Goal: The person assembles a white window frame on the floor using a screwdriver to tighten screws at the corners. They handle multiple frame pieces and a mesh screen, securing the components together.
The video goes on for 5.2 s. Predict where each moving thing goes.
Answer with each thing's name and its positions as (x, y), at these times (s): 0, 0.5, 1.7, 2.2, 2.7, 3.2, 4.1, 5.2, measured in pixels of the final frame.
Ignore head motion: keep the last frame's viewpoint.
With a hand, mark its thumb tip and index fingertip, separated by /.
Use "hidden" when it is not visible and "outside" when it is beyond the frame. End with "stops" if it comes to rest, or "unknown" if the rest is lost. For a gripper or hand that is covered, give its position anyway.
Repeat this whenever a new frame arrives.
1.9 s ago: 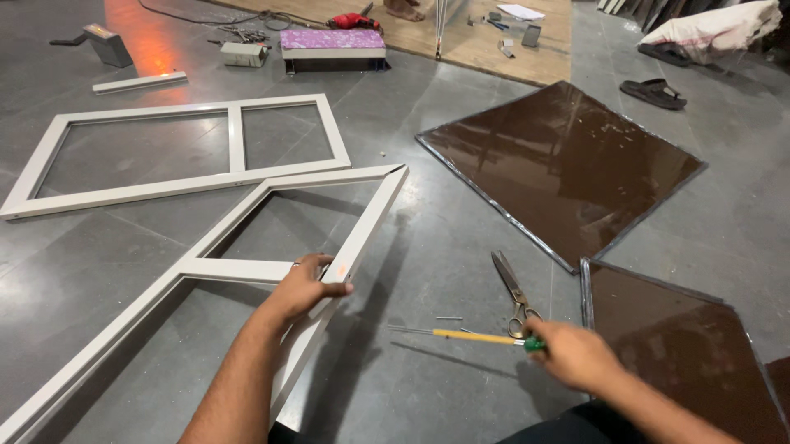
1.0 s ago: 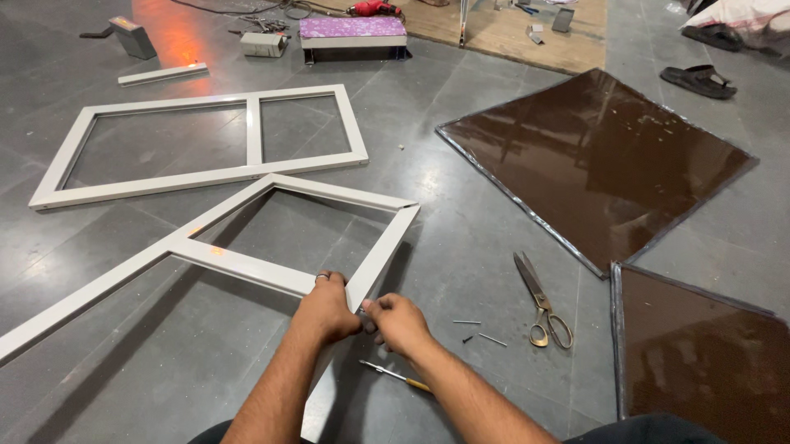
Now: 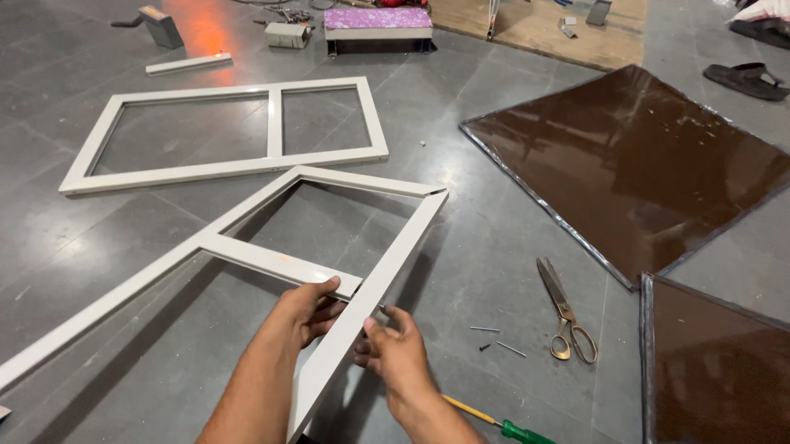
long yellow screwdriver with green handle: (474, 412) (474, 412) (459, 416) (508, 331) (502, 353) (500, 352) (502, 350) (515, 301)
right hand: (369, 320)/(379, 310) (362, 314)/(359, 307) outside/(496, 411) (555, 378)/(546, 356) (558, 396)/(542, 371) (556, 395)/(540, 369) (556, 392)/(541, 366) (573, 301)/(559, 278)

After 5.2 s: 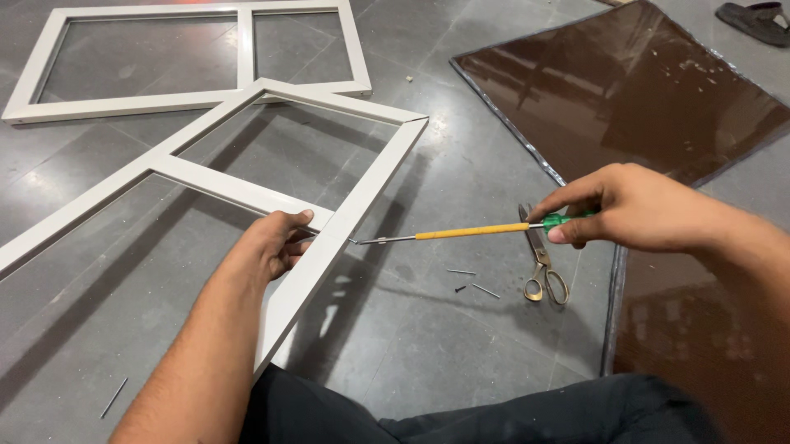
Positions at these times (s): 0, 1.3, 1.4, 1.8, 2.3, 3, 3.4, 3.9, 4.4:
long yellow screwdriver with green handle: (475, 231) (468, 286) (468, 293) (467, 293) (471, 286) (413, 388) stops
right hand: (542, 240)/(532, 218) (528, 336)/(528, 305) (522, 336)/(525, 312) (529, 338)/(531, 322) (525, 323)/(540, 312) (372, 237)/(365, 259) (350, 244)/(357, 247) (347, 246)/(356, 244) (357, 250)/(366, 246)

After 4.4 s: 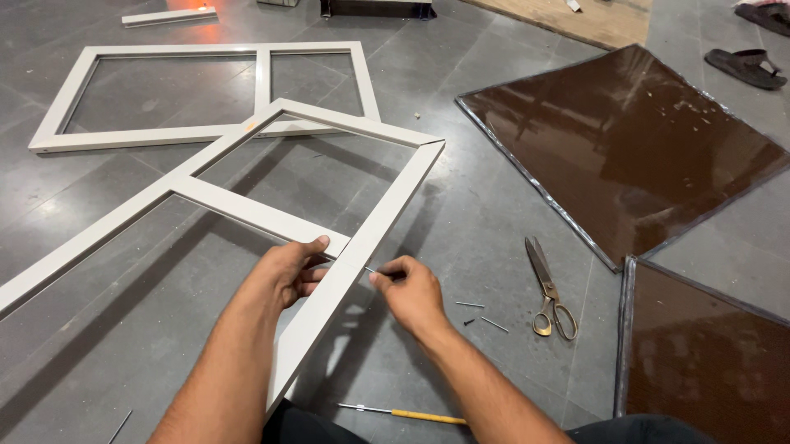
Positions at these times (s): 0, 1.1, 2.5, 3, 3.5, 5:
white window frame with crossbar: (232, 241) (252, 251) (302, 151) (293, 159) (300, 158) (302, 155)
long yellow screwdriver with green handle: (431, 417) hidden hidden (456, 271) (447, 305) (440, 311)
long silver screw: (369, 270) (486, 297) stops
left hand: (325, 240)/(330, 250) (302, 271)/(271, 265) (315, 254)/(319, 258) (319, 266)/(319, 272) (316, 260)/(314, 270) (306, 259)/(308, 272)
right hand: (375, 276)/(384, 272) (337, 303)/(324, 308) (493, 381)/(491, 372) (513, 311)/(511, 314) (513, 329)/(511, 329) (507, 340)/(502, 321)

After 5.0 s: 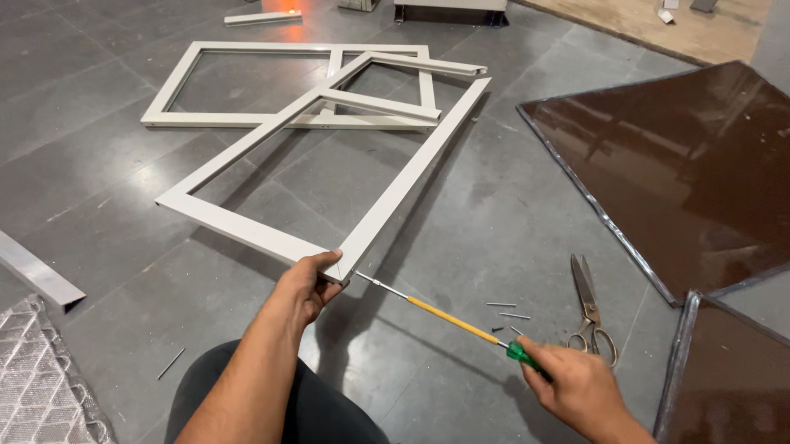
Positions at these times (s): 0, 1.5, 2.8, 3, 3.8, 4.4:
left hand: (336, 252)/(337, 265) (346, 249)/(350, 263) (357, 256)/(352, 265) (358, 257)/(353, 266) (366, 261)/(361, 270) (365, 262)/(360, 269)
right hand: (522, 362)/(519, 342) (531, 359)/(516, 338) (531, 351)/(518, 359) (521, 347)/(519, 351) (529, 349)/(521, 345) (523, 363)/(510, 346)

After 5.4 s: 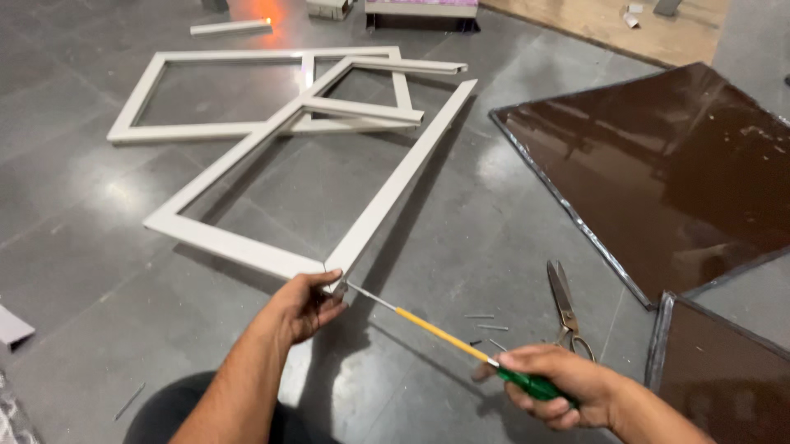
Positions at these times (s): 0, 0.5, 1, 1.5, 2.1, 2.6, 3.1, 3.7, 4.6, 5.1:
long yellow screwdriver with green handle: (444, 335) (448, 328) (444, 322) (427, 333) (431, 325) (436, 328) (436, 336) (430, 343) (440, 340) (442, 327)
right hand: (498, 369)/(482, 375) (507, 350)/(497, 359) (526, 347)/(509, 335) (496, 367)/(496, 363) (498, 380)/(493, 343) (493, 388)/(492, 359) (502, 377)/(482, 370) (483, 384)/(479, 354) (501, 373)/(496, 369) (533, 349)/(513, 352)

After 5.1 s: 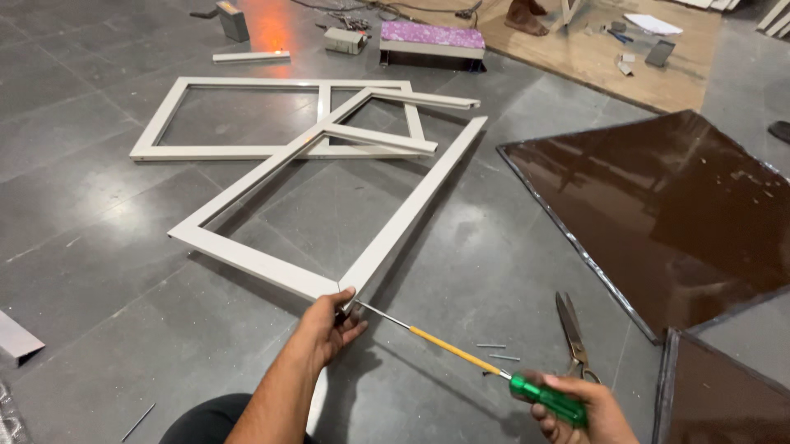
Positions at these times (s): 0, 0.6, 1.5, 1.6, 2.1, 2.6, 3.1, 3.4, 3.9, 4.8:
right hand: (550, 378)/(528, 380) (512, 409)/(507, 384) (505, 413)/(505, 392) (502, 409)/(500, 381) (506, 401)/(510, 372) (522, 394)/(511, 369) (531, 397)/(508, 398) (519, 388)/(518, 373) (525, 396)/(510, 362) (518, 398)/(504, 390)

